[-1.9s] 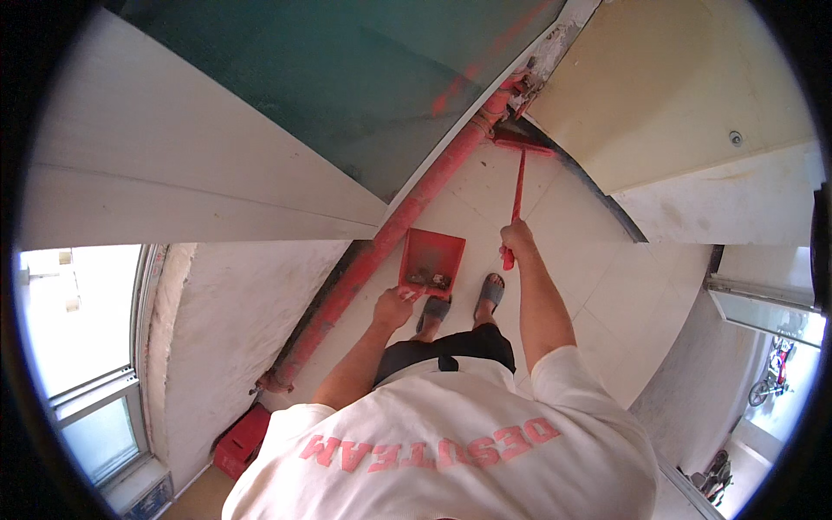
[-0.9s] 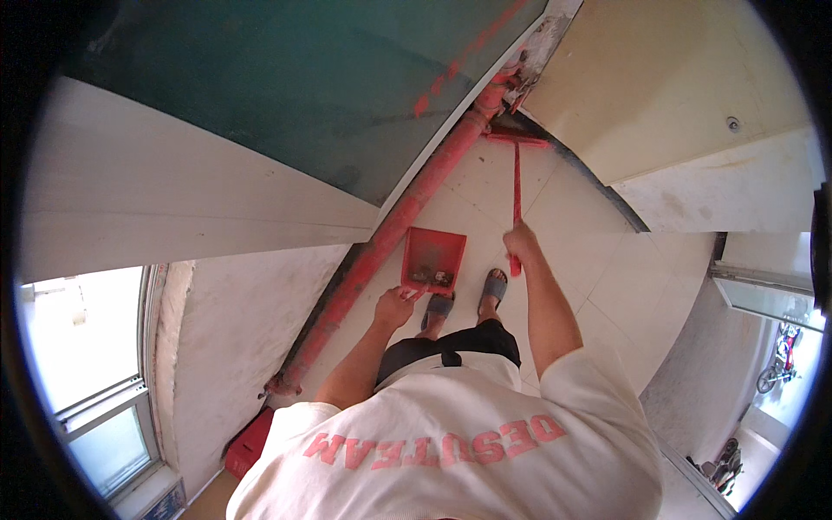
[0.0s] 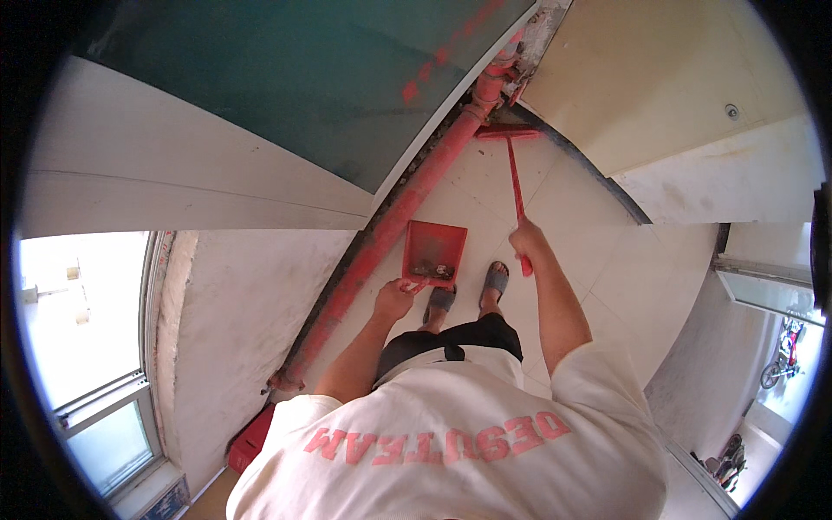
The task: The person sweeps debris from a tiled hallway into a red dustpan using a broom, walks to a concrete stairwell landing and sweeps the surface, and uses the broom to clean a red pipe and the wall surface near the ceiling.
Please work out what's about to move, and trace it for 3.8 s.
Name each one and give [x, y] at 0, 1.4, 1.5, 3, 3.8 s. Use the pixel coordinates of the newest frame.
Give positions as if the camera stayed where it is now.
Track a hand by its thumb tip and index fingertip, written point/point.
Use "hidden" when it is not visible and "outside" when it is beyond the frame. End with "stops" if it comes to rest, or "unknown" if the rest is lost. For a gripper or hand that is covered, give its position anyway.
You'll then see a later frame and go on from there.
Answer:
red broom: [515, 175] [551, 189] [555, 191] [567, 197] [552, 193]
red long-handled dustpan: [433, 255] [447, 256] [448, 258] [531, 185] hidden
left hand: [410, 291]/[407, 283] [372, 318]/[368, 312] [371, 320]/[367, 314] [611, 103]/[613, 96] [634, 65]/[637, 60]
right hand: [516, 241]/[519, 229] [568, 275]/[573, 254] [570, 278]/[575, 257] [590, 307]/[584, 305] [560, 314]/[550, 321]

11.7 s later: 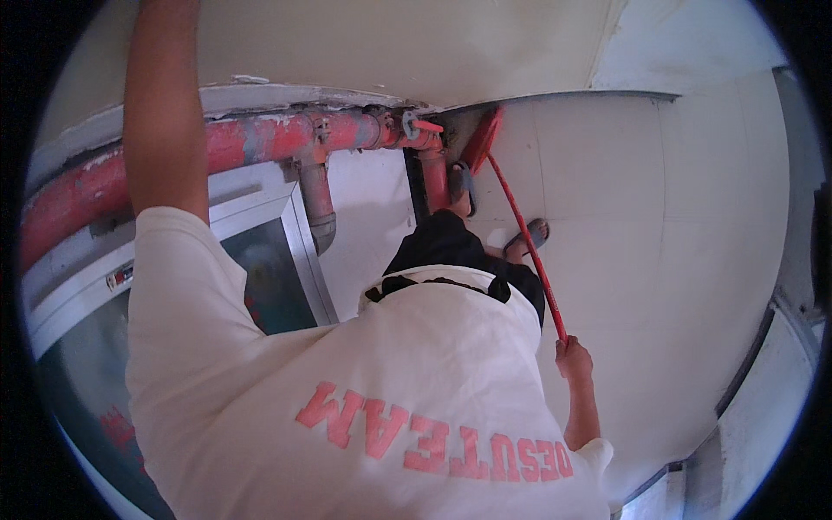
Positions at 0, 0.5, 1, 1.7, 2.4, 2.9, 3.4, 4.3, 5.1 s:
red broom: [517, 216] [532, 197] [542, 184] [526, 189] [490, 201] [496, 165] [494, 168] [541, 191] [507, 214]
right hand: [562, 343]/[570, 341] [610, 329]/[618, 308] [631, 281]/[633, 251] [653, 205]/[635, 178] [585, 144]/[565, 133] [595, 114]/[578, 104] [594, 135]/[576, 123] [642, 183]/[630, 167] [610, 192]/[589, 176]

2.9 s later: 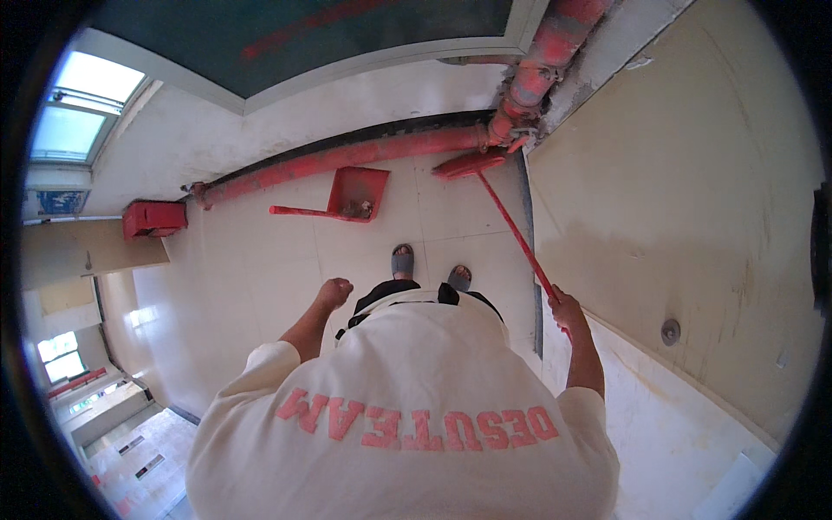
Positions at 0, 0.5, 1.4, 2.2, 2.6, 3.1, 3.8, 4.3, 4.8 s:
red broom: [506, 216] [505, 215] [490, 255] [475, 230] [457, 218] [491, 222] [462, 227] [388, 216] [430, 219]
red long-handled dustpan: [356, 195] [356, 195] [356, 195] [356, 195] [356, 195] [356, 195] [357, 195] [329, 239] [314, 267]
left hand: [346, 292]/[347, 290] [361, 272]/[360, 269] [359, 259]/[359, 265] [349, 274]/[350, 271] [335, 277]/[334, 276] [308, 233]/[288, 230] [289, 209]/[289, 216] [231, 291]/[234, 291] [237, 311]/[237, 307]
right hand: [551, 298]/[554, 284] [539, 298]/[543, 283] [514, 336]/[518, 325] [511, 315]/[515, 297] [513, 292]/[515, 274] [529, 305]/[534, 291] [509, 320]/[515, 303] [462, 274]/[455, 255] [513, 275]/[506, 257]

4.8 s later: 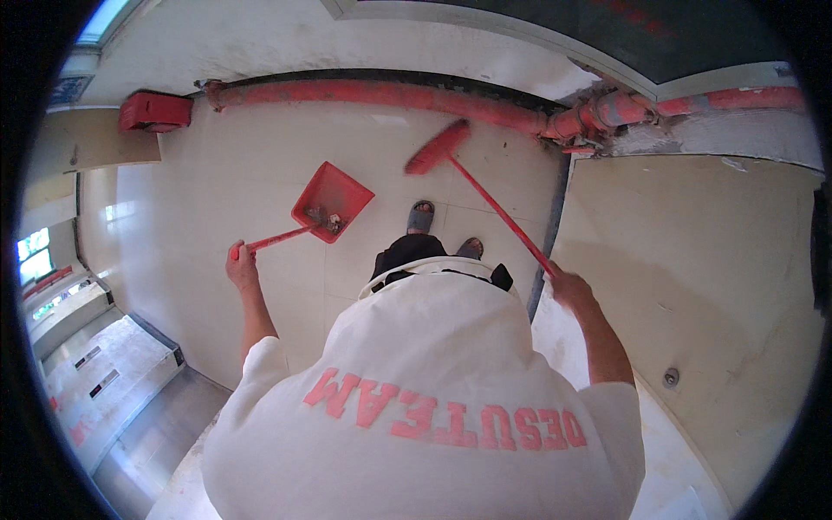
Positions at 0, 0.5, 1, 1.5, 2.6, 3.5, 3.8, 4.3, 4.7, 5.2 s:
red broom: [489, 199] [522, 241] [506, 253] [453, 241] [513, 243] [513, 259] [527, 274] [514, 269] [456, 227] [388, 192]
red long-handled dustpan: [330, 203] [362, 177] [378, 176] [389, 177] [364, 176] [304, 214] [315, 244] [310, 273] [299, 264] [288, 252]
left hand: [245, 244]/[245, 239] [269, 204]/[268, 199] [316, 180]/[311, 173] [352, 177]/[345, 167] [284, 194]/[282, 191] [246, 264]/[245, 263] [245, 300]/[247, 300] [253, 333]/[255, 332] [248, 327]/[251, 326] [242, 322]/[244, 320]
right hand: [553, 281]/[549, 261] [550, 354]/[557, 339] [491, 359]/[508, 335] [489, 382]/[497, 350] [519, 355]/[538, 324] [562, 388]/[567, 356] [572, 383]/[575, 352] [570, 373]/[568, 339] [528, 331]/[522, 294] [465, 273]/[453, 237]

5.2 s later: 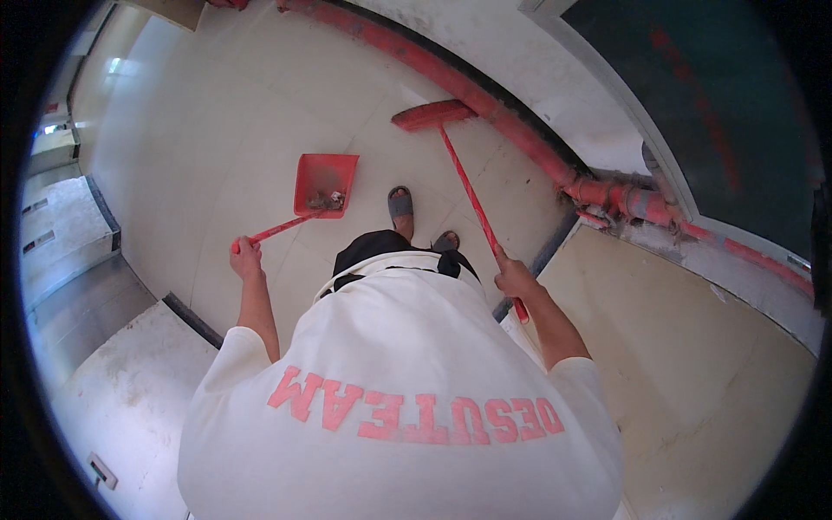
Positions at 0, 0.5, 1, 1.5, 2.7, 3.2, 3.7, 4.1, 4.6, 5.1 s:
red broom: [465, 181] [429, 149] [448, 187] [518, 272] [430, 151] [350, 15] [332, 2] [276, 8] [249, 10] outside
red long-handled dustpan: [325, 186] [320, 190] [336, 193] [363, 166] [326, 162] [297, 160] [290, 144] [254, 130] [204, 108] [196, 82]
left hand: [246, 236]/[246, 235] [253, 246]/[251, 245] [253, 233]/[252, 231] [274, 192]/[272, 190] [251, 213]/[249, 212] [252, 227]/[251, 228] [235, 217]/[243, 223] [207, 224]/[214, 227] [170, 178]/[173, 182] [152, 137]/[153, 140]
right hand: [502, 277]/[502, 243] [478, 241]/[474, 206] [490, 278]/[489, 247] [527, 379]/[537, 353] [479, 221]/[473, 202] [455, 102]/[442, 74] [439, 41]/[435, 42] [366, 9]/[367, 11] [291, 5]/[296, 4] [284, 15]/[293, 15]

